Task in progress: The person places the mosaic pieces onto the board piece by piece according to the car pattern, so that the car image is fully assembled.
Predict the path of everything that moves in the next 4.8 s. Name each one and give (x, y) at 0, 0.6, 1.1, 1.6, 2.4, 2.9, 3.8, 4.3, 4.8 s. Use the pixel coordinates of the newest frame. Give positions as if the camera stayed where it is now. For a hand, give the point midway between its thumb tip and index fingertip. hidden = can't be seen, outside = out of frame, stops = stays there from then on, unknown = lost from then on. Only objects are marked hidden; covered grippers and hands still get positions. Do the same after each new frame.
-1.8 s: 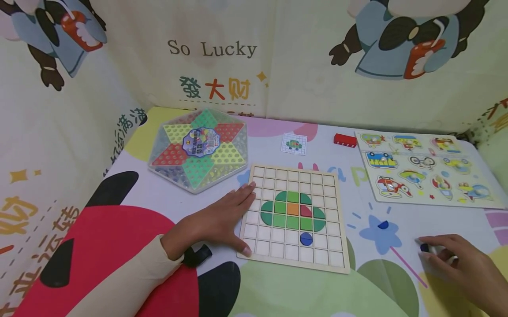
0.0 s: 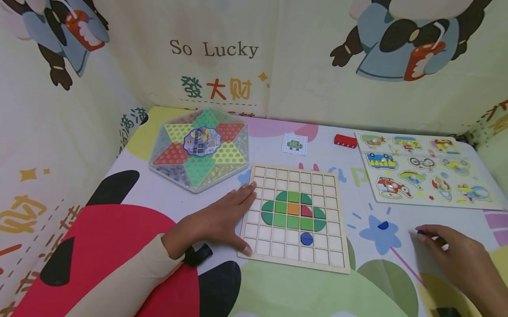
blue semicircle mosaic piece: (421, 232) (356, 221) (302, 236) (275, 236) stops
blue semicircle mosaic piece: (383, 225) (383, 225) (383, 225) (383, 225) (383, 225) (383, 225) (383, 225) (381, 224) (370, 219)
right hand: (425, 238) (358, 227) (304, 240) (276, 239) (276, 240) (307, 227) (389, 221) (383, 224) (373, 223)

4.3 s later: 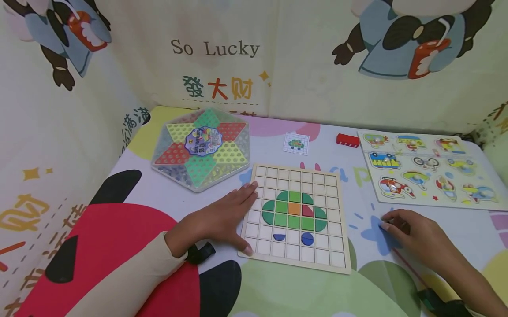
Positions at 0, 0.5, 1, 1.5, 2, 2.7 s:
blue semicircle mosaic piece: (383, 225) (372, 220) (360, 212) (321, 211) (290, 224) (276, 234)
right hand: (385, 225) (375, 223) (362, 217) (324, 215) (291, 227) (275, 233)

